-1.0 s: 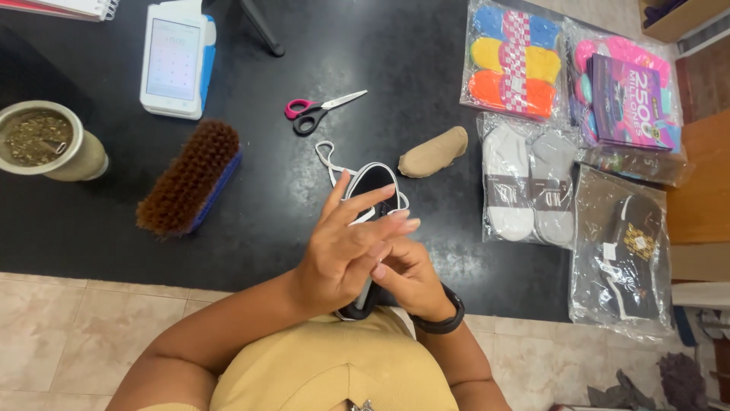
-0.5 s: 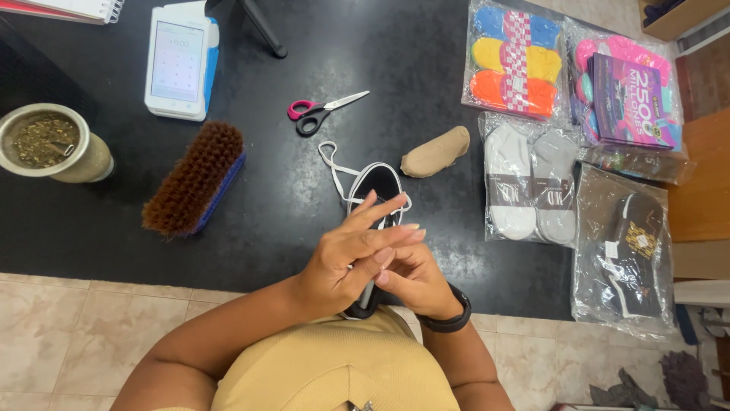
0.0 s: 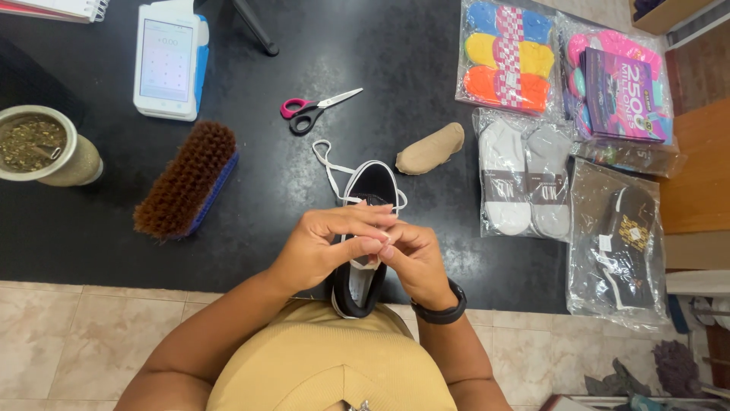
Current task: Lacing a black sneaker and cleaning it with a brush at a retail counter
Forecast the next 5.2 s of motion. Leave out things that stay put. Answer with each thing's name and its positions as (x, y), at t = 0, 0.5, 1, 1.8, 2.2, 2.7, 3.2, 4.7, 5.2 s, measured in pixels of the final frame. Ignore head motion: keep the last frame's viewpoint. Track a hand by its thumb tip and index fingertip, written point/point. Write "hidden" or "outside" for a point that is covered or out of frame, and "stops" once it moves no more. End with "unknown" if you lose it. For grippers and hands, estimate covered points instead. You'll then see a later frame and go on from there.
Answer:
white shoelace: (365, 219) (370, 221) (372, 226) (367, 212) (364, 206) (357, 201) (355, 234) (329, 245) (352, 230)
left hand: (381, 246)/(387, 235) (376, 244)/(382, 235) (380, 249)/(383, 240) (378, 176)/(380, 174) (376, 184)/(378, 181) (357, 199)/(360, 202) (356, 356)/(355, 351) (136, 326)/(148, 342) (345, 256)/(341, 228)
right hand: (377, 246)/(377, 254) (372, 252)/(374, 249) (371, 253)/(403, 238) (396, 202)/(398, 203) (390, 161)/(398, 130) (388, 149)/(370, 134) (382, 140)/(383, 137) (391, 173)/(389, 154) (388, 177)/(384, 160)

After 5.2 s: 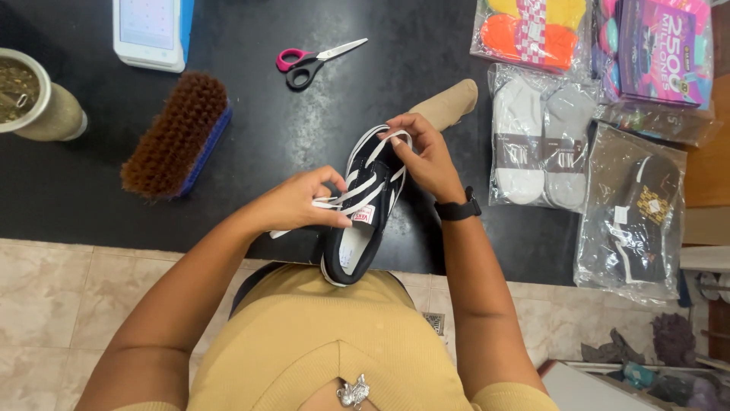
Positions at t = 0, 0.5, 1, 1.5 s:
white shoelace: (352, 196) (357, 197) (361, 212) (364, 206)
left hand: (344, 224)/(341, 195) (348, 221)/(333, 232) (353, 243)/(326, 250) (355, 246)/(328, 250)
right hand: (392, 140)/(389, 121) (388, 143)/(384, 129) (407, 129)/(392, 123) (389, 146)/(388, 156)

